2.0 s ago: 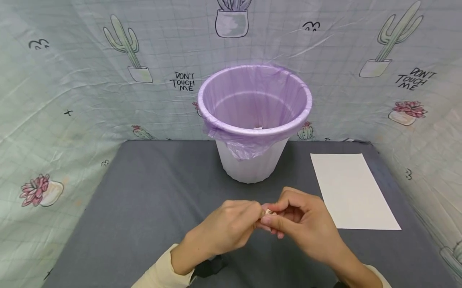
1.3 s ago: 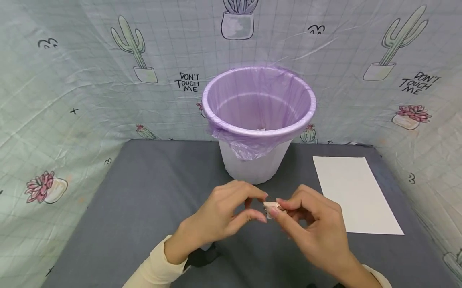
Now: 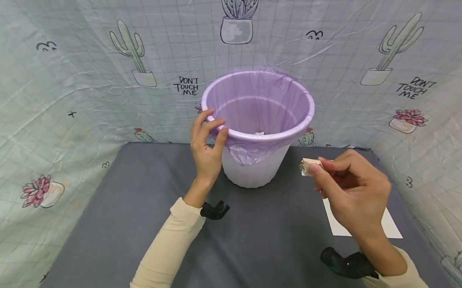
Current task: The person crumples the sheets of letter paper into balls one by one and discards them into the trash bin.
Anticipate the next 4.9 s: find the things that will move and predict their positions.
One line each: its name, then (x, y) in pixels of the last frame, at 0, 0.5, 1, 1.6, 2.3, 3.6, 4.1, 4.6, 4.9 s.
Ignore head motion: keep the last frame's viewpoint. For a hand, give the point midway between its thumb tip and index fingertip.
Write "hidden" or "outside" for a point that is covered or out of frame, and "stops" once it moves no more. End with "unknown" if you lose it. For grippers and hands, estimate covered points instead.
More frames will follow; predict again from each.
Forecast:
small crumpled cream paper wad: (310, 166) (319, 140) (316, 123) (304, 103) (282, 94) hidden hidden hidden hidden
right hand: (316, 167) (326, 142) (322, 123) (309, 100) (285, 90) (278, 78) (305, 87) (332, 112) (350, 134)

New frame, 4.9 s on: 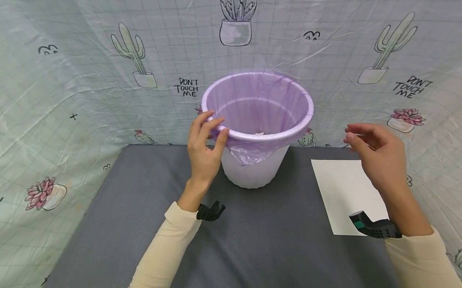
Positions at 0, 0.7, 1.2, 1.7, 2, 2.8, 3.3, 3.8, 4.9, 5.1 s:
cream letter paper sheet with white back: (352, 195) (352, 195) (352, 195) (352, 195) (352, 195) (360, 187) (344, 183) (321, 182) (317, 217) (317, 218)
left hand: (223, 125) (245, 166) (293, 203) (323, 231) (335, 240) (340, 231) (352, 199) (337, 188) (305, 209) (302, 212)
right hand: (348, 132) (378, 183) (386, 209) (388, 217) (385, 220) (393, 212) (371, 208) (340, 209) (330, 213) (321, 212)

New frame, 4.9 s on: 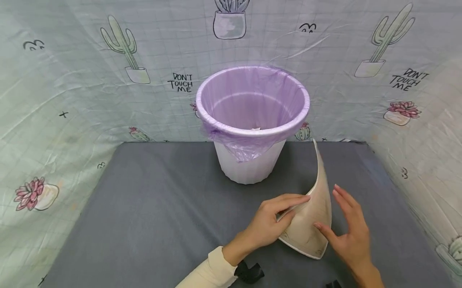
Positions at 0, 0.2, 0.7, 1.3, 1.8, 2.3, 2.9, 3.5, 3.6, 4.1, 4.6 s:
cream letter paper sheet with white back: (313, 216) (314, 217) (302, 226) (294, 226) (290, 222) (285, 217) (271, 207) (268, 209) (266, 207) (252, 201) (247, 202)
left hand: (301, 206) (298, 208) (302, 198) (278, 190) (264, 185) (252, 185) (243, 184) (234, 179) (233, 177) (224, 178) (227, 178)
right hand: (326, 210) (316, 209) (309, 211) (308, 207) (315, 221) (308, 207) (295, 199) (287, 184) (288, 185) (268, 198) (259, 209)

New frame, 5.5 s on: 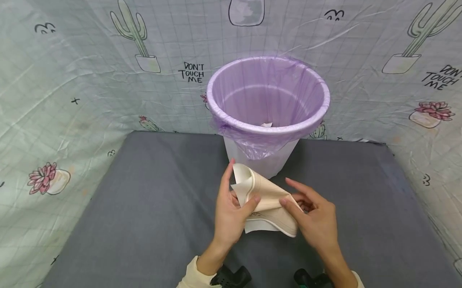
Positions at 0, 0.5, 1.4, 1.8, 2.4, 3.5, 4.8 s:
cream letter paper sheet with white back: (264, 202) (265, 205) (253, 209) (261, 220) (261, 212) (259, 206) (264, 217)
left hand: (245, 179) (244, 181) (236, 182) (250, 187) (262, 200) (236, 181) (256, 192)
right hand: (284, 191) (280, 194) (288, 221) (286, 236) (283, 223) (290, 193) (277, 202)

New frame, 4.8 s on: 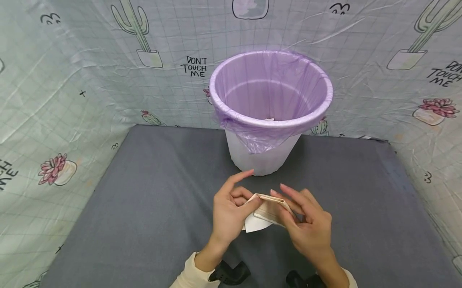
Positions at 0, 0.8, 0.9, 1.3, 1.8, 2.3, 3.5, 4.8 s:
cream letter paper sheet with white back: (265, 211) (259, 202) (259, 203) (275, 211) (267, 215) (269, 201) (287, 198) (270, 215)
left hand: (257, 186) (252, 182) (253, 183) (261, 188) (266, 195) (254, 193) (259, 206) (259, 206)
right hand: (278, 196) (267, 201) (267, 200) (272, 194) (262, 198) (283, 198) (296, 190) (287, 225)

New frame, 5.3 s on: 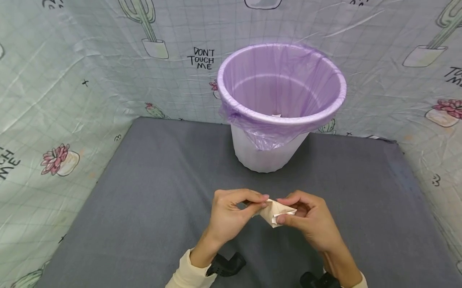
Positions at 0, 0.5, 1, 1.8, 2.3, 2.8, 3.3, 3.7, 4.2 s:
cream letter paper sheet with white back: (275, 212) (279, 202) (270, 199) (271, 198) (273, 197) (277, 200) (276, 202) (275, 199) (279, 197)
left hand: (266, 203) (271, 198) (270, 196) (268, 199) (263, 194) (272, 205) (268, 204) (265, 198) (272, 194)
right hand: (278, 212) (277, 203) (278, 202) (280, 198) (279, 197) (281, 200) (281, 201) (278, 198) (284, 195)

